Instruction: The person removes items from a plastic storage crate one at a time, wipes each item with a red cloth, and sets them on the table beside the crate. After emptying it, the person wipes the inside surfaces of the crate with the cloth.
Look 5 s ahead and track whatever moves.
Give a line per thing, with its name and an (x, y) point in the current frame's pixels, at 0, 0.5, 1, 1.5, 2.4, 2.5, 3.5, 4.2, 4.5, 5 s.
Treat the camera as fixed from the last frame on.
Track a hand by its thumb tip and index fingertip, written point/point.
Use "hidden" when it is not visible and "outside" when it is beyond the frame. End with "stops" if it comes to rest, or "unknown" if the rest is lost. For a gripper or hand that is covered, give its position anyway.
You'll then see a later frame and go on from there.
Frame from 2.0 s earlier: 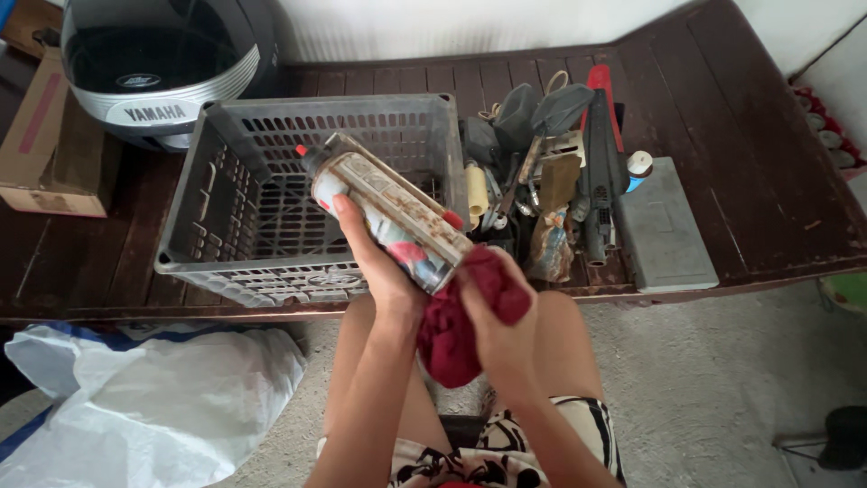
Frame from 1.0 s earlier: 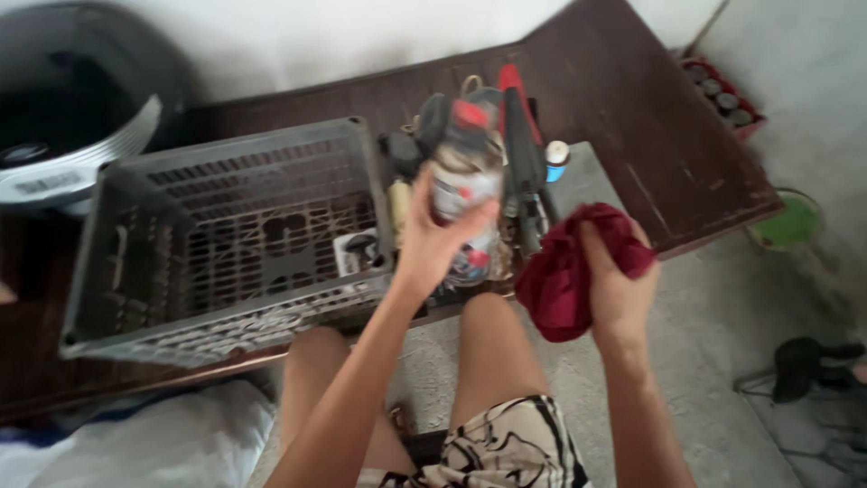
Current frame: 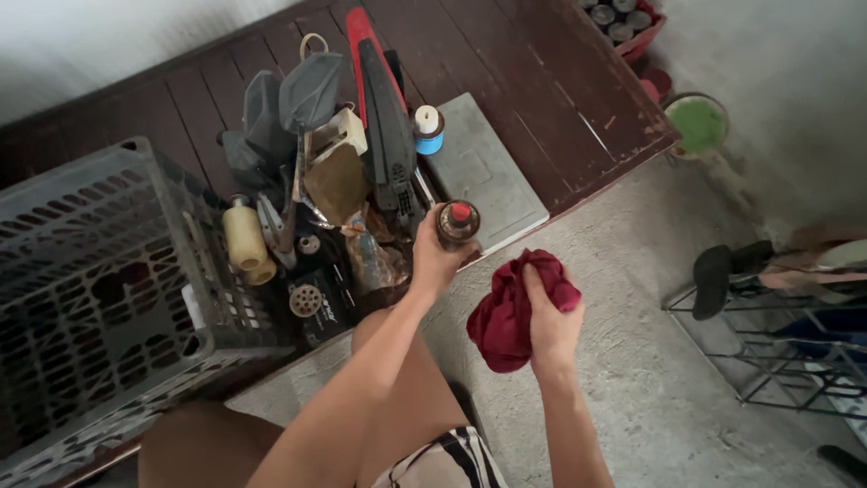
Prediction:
red cloth: (515, 309) (482, 295) (256, 339) (205, 376) (186, 374) (186, 373) (162, 339) (223, 312) (94, 371) (110, 363)
white foam pack with black cord and brass parts: (204, 312) (204, 312) (204, 312) (204, 312) (249, 298) (241, 294) (150, 354) (147, 359) (157, 367) (161, 366)
left hand: (476, 246)/(447, 206) (440, 244)/(421, 204) (162, 321)/(162, 305) (169, 309)/(172, 302) (235, 298)/(240, 301) (223, 294)/(230, 298) (105, 345)/(118, 326) (97, 351)/(104, 336) (103, 350)/(111, 337) (105, 350)/(111, 338)
right hand: (529, 270)/(532, 261) (498, 246)/(499, 233) (225, 296)/(232, 269) (178, 362)/(182, 339) (169, 362)/(173, 345) (168, 362)/(172, 344) (117, 310)/(116, 276) (188, 304)/(168, 288) (72, 369)/(36, 358) (105, 362)/(53, 358)

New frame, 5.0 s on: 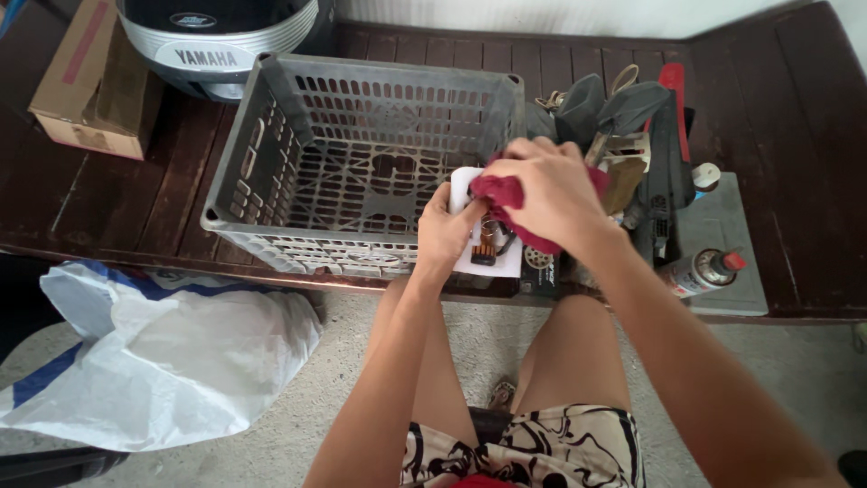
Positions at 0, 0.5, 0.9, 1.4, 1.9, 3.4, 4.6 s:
red cloth: (509, 206) (586, 225) (507, 214) (553, 201) (582, 223) (541, 245) (623, 229)
left hand: (484, 198)/(475, 193) (486, 197)/(477, 196) (483, 198)/(473, 193) (488, 199)/(480, 196) (488, 195)/(481, 196) (484, 190)/(477, 190) (501, 222)/(492, 199)
right hand: (504, 204)/(486, 181) (565, 207)/(555, 189) (502, 209)/(481, 191) (537, 188)/(528, 166) (570, 214)/(560, 192) (521, 215)/(537, 198) (594, 192)/(602, 180)

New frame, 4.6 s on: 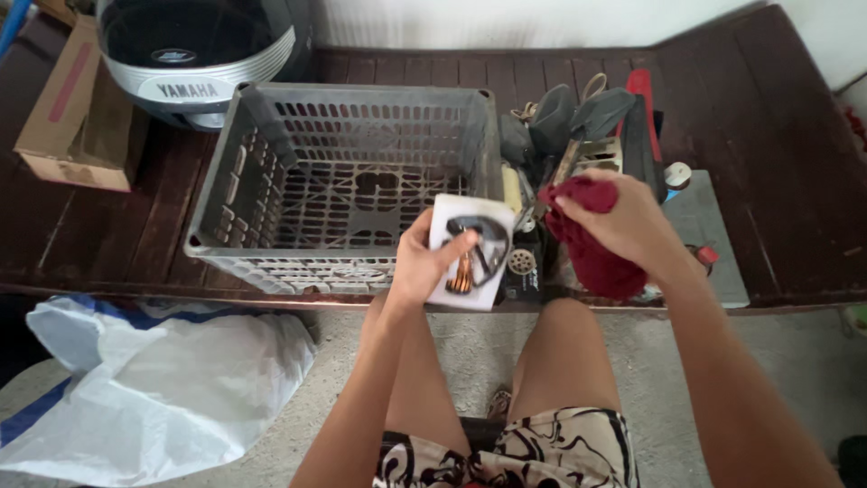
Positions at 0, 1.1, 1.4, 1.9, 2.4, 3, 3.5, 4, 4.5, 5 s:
red cloth: (591, 236) (527, 284) (517, 276) (634, 296) (671, 308) (621, 306) (603, 288) (479, 217) (485, 251) (467, 249)
white foam pack with black cord and brass parts: (469, 252) (456, 230) (453, 224) (541, 233) (531, 268) (524, 264) (500, 280) stops
left hand: (474, 235)/(465, 213) (432, 203)/(439, 200) (410, 213)/(447, 203) (511, 200)/(512, 204) (520, 249)/(490, 234) (524, 254)/(496, 242) (535, 250)/(540, 239) (405, 205)/(412, 201) (380, 291)/(382, 290) (385, 305)/(396, 288)
right hand: (560, 202)/(568, 190) (515, 264)/(510, 246) (503, 262)/(522, 242) (669, 262)/(661, 245) (734, 284)/(701, 265) (670, 278)/(643, 262) (646, 253)/(620, 237) (468, 210)/(475, 187) (454, 232)/(459, 222) (446, 237)/(457, 225)

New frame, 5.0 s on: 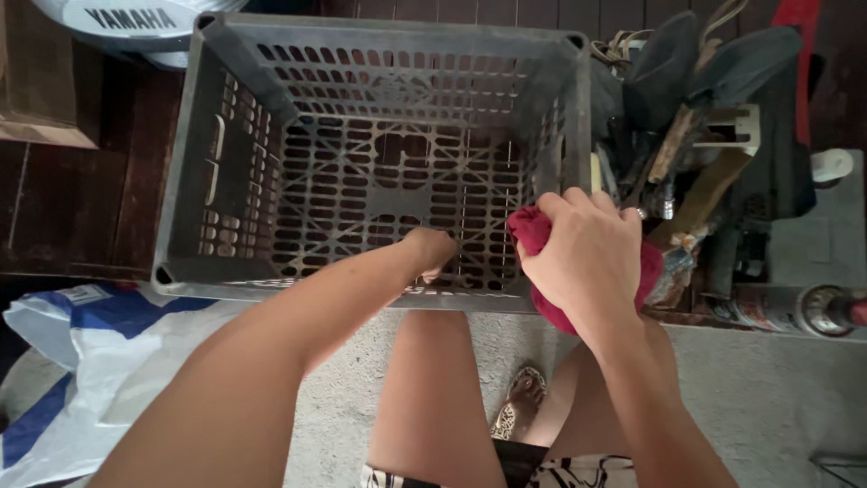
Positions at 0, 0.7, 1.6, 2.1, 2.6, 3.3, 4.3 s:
red cloth: (555, 260) (562, 257) (744, 358) (828, 387) (768, 404) (711, 445) (667, 451)
silver wrench: hidden (442, 182) (572, 240) (737, 312) (757, 353) (698, 297) (602, 300)
left hand: (424, 280)/(436, 257) (453, 178)/(462, 181) (694, 341)/(705, 321) (720, 346)/(694, 343) (729, 387)/(702, 365) (678, 322)/(733, 294) (557, 201)/(613, 240)
right hand: (526, 239)/(542, 222) (539, 218)/(559, 209) (776, 305)/(778, 266) outside (798, 355)/(790, 317) (685, 369)/(659, 352) (623, 419)/(631, 371)

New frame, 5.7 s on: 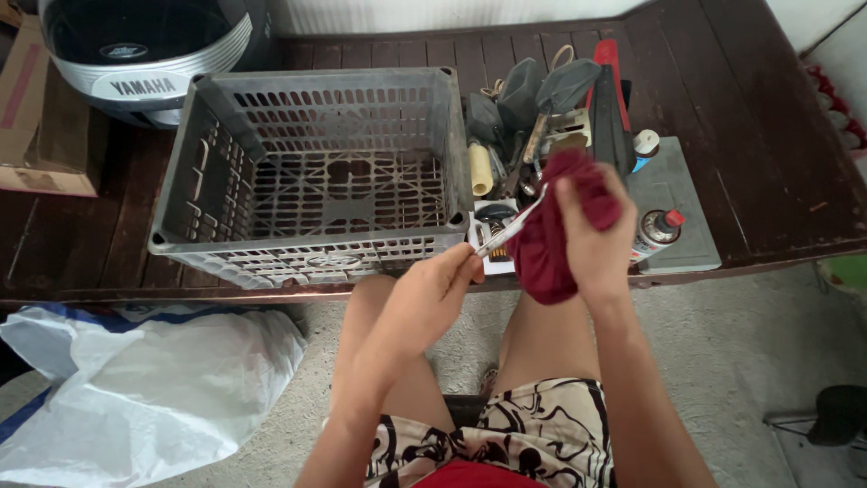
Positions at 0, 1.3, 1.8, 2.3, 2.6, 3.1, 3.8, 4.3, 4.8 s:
red cloth: (555, 228) (559, 263) (573, 258) (560, 258) (559, 238) (508, 195) (458, 200) (442, 191) (467, 197)
silver wrench: (512, 225) (523, 192) (490, 159) (495, 157) (477, 165) stops
left hand: (475, 256)/(474, 267) (506, 229)/(515, 242) (503, 177)/(503, 187) (510, 191)/(507, 179) (525, 189)/(520, 183) (478, 197)/(483, 182) (387, 192)/(385, 201) (438, 217)/(423, 208) (432, 197)/(420, 179)
right hand: (561, 182)/(567, 178) (585, 210)/(581, 208) (607, 212)/(598, 208) (596, 210)/(585, 206) (619, 185)/(594, 175) (497, 193)/(519, 164) (439, 190)/(456, 167) (422, 167)/(432, 160) (460, 170)/(463, 175)

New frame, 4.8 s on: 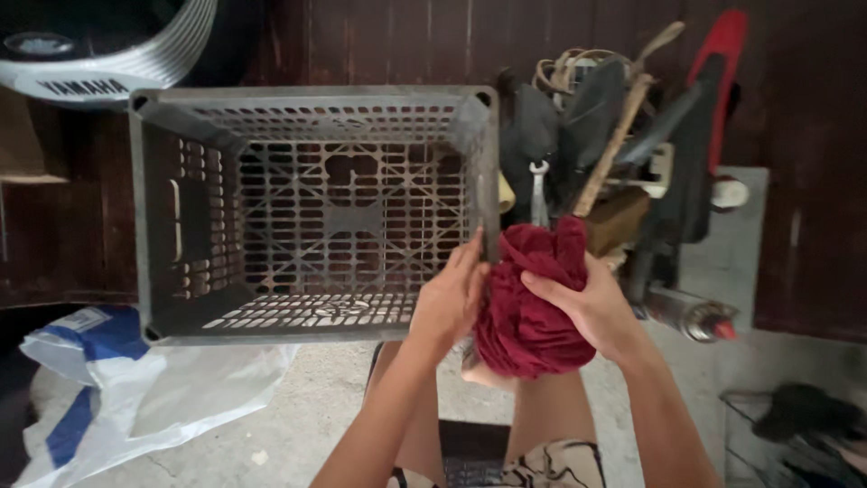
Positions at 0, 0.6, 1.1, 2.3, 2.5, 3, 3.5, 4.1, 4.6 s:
red cloth: (534, 301) (489, 223) (357, 247) (202, 108) (305, 104) (94, 120) (231, 158) (247, 238) (232, 181)
gray plastic crate: (316, 214) (316, 214) (316, 214) (336, 205) (337, 204) (346, 208) stops
left hand: (489, 268)/(475, 229) (407, 214)/(432, 206) (305, 203)/(321, 176) (146, 198)/(132, 170) (141, 195)/(126, 168) (154, 205)/(136, 172) (141, 196)/(126, 172) (140, 196)/(121, 169) (142, 195)/(118, 167)
right hand: (532, 274)/(530, 256) (514, 180)/(514, 168) (315, 251)/(323, 220) (207, 138)/(203, 67) (289, 119)/(310, 67) (106, 159)/(70, 82) (215, 187)/(249, 137) (231, 264)/(226, 230) (232, 215)/(219, 166)

